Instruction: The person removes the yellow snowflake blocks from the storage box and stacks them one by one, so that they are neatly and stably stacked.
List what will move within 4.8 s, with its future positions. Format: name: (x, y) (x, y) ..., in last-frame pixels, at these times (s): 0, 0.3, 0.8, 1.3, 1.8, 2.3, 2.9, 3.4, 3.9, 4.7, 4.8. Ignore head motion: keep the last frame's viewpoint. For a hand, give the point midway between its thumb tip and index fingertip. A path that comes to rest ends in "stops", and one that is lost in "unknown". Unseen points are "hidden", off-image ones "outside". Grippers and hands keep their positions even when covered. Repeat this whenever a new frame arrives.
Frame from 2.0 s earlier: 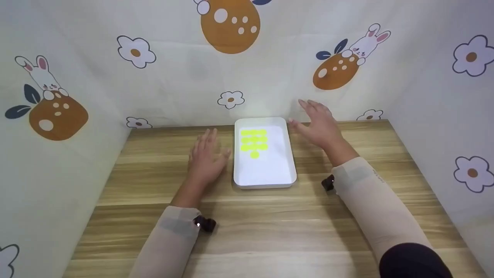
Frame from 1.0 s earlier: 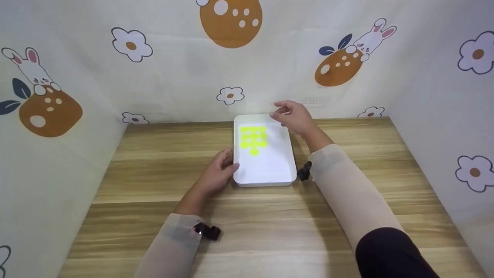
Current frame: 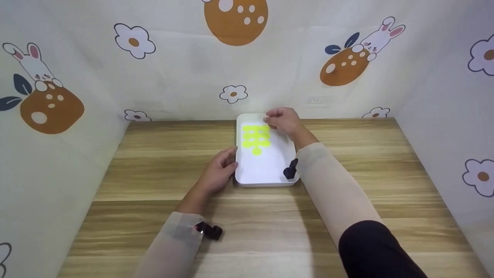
yellow snowflake block: (265, 129) (265, 129) (265, 129) (264, 129) (265, 128) (265, 125) (274, 110) (296, 113) (308, 122) (314, 133) (315, 134)
right hand: (262, 121) (262, 124) (263, 127) (263, 129) (263, 128) (263, 122) (273, 107) (297, 110) (309, 119) (317, 130) (316, 130)

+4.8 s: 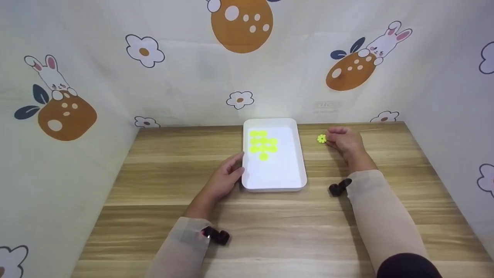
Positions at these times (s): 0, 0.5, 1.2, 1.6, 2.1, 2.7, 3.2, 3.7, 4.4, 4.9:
right hand: (324, 136) (325, 135) (317, 125) (302, 119) (287, 114) (272, 116) (267, 126) (267, 135) (268, 143) (268, 141)

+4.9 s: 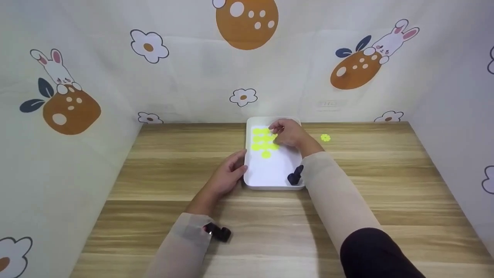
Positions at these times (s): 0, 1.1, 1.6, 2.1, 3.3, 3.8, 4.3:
yellow snowflake block: (273, 137) (274, 124) (295, 119) (312, 124) (327, 135) stops
right hand: (270, 139) (273, 122) (294, 116) (312, 121) (328, 134) stops

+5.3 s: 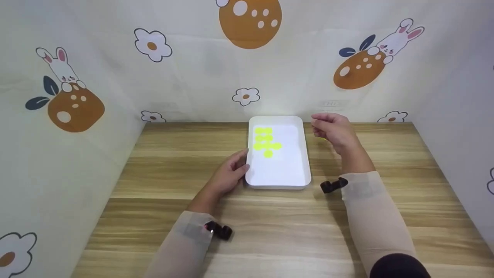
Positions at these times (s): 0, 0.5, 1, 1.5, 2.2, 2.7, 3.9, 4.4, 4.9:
yellow snowflake block: (278, 146) (278, 146) (278, 146) (278, 146) (276, 146) (276, 144) (294, 122) (313, 125) (328, 132)
right hand: (309, 122) (281, 125) (270, 130) (270, 138) (273, 147) (272, 147) (293, 118) (314, 121) (328, 128)

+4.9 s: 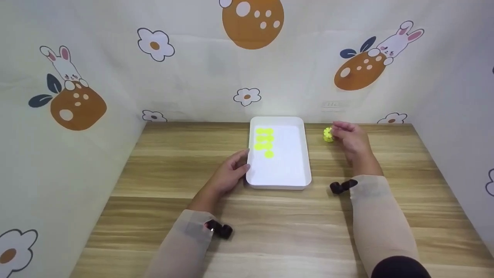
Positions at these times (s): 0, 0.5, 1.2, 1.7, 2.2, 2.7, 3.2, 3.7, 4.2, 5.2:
right hand: (329, 128) (333, 130) (331, 135) (331, 136) (332, 136) (327, 126) (303, 120) (278, 114) (268, 116) (268, 125)

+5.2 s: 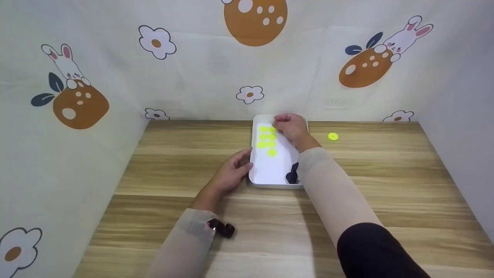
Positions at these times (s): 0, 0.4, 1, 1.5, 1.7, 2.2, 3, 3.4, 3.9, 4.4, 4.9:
yellow snowflake block: (272, 130) (271, 129) (273, 129) (274, 129) (274, 125) (275, 106) (319, 111) (330, 116) (337, 129) (335, 133) (334, 135)
right hand: (271, 124) (270, 128) (270, 129) (272, 127) (272, 123) (274, 106) (318, 110) (329, 115) (338, 128) (337, 132) (336, 134)

